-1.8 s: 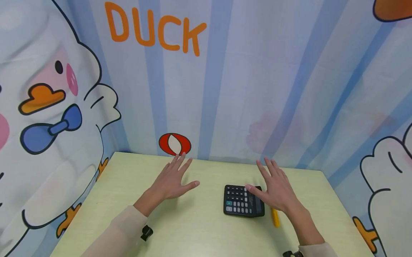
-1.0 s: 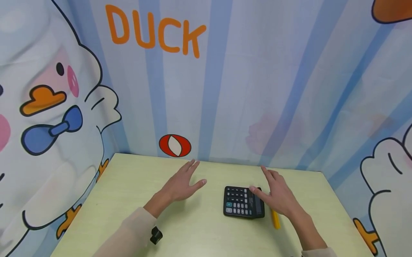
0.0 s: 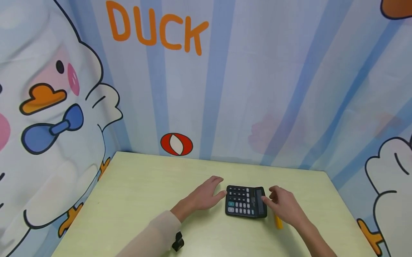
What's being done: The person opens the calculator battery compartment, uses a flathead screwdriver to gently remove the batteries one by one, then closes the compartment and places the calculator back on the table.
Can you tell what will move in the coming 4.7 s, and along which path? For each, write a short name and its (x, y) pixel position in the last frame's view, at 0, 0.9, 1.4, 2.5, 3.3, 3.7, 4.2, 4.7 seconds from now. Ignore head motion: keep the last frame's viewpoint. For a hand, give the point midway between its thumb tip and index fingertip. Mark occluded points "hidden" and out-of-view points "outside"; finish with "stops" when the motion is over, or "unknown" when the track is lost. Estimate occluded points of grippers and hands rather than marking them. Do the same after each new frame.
black calculator: (246, 202) (246, 202) (247, 201) (247, 186) (245, 187) (244, 185) (242, 181) (243, 178)
left hand: (223, 181) (228, 186) (227, 183) (220, 166) (218, 168) stops
right hand: (260, 189) (261, 198) (262, 196) (262, 181) (259, 181) (260, 176) (259, 172) (260, 169)

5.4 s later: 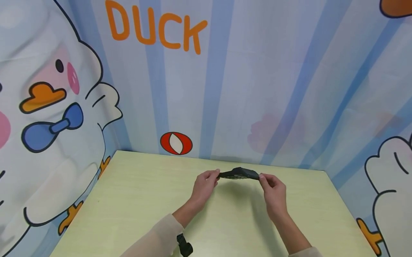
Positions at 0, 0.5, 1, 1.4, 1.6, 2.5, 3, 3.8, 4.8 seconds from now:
black calculator: (239, 173) (237, 179) (234, 182) (232, 186) (230, 189) (224, 198) stops
small black battery cover: hidden hidden hidden (234, 189) (232, 192) (224, 201) stops
left hand: (218, 168) (216, 169) (217, 169) (217, 173) (217, 176) (214, 184) (213, 185) (212, 184) (220, 189)
right hand: (256, 171) (248, 173) (245, 179) (242, 182) (240, 185) (234, 196) (234, 197) (233, 197) (227, 190)

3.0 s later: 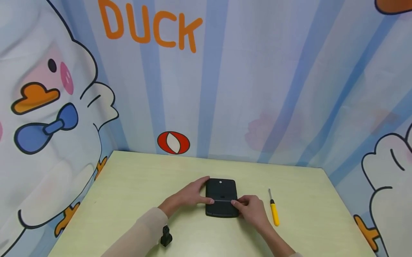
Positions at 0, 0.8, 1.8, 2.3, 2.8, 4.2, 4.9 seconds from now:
left hand: (211, 184) (210, 183) (218, 188) stops
right hand: (232, 196) (231, 196) (225, 189) (220, 192) (219, 193) stops

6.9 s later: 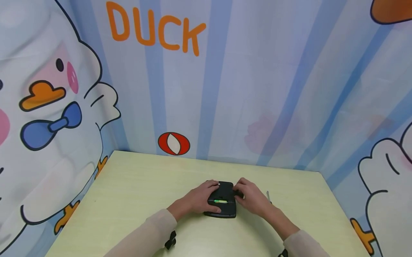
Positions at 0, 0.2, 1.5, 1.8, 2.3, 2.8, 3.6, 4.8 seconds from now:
small black battery cover: (238, 193) (239, 193) (243, 198) (244, 200) (245, 201) stops
right hand: (231, 189) (232, 189) (240, 194) (241, 195) (241, 197) (241, 198) (243, 196) (256, 197)

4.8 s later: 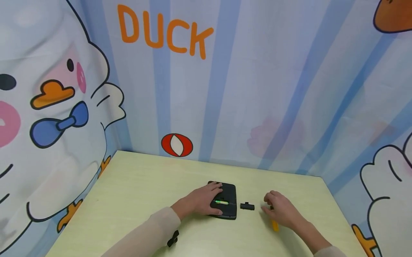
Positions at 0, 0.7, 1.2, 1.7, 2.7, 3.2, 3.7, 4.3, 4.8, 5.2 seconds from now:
yellow-handled screwdriver: (274, 220) (273, 214) (273, 214) (273, 205) (265, 194) (259, 190) (254, 190) (250, 192) (248, 196) (246, 197)
right hand: (258, 200) (265, 204) (267, 206) (269, 203) (259, 190) (254, 186) (248, 186) (244, 188) (241, 191) (239, 193)

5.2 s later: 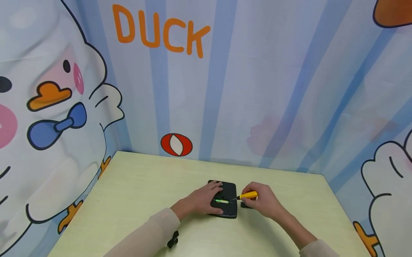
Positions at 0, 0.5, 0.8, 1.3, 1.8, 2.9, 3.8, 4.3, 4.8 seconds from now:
yellow-handled screwdriver: (244, 196) (238, 193) (237, 191) (241, 192) (248, 193) (249, 194) (249, 196) (248, 201) (247, 206)
right hand: (239, 192) (231, 190) (231, 190) (234, 190) (240, 188) (242, 188) (244, 192) (245, 196) (245, 203)

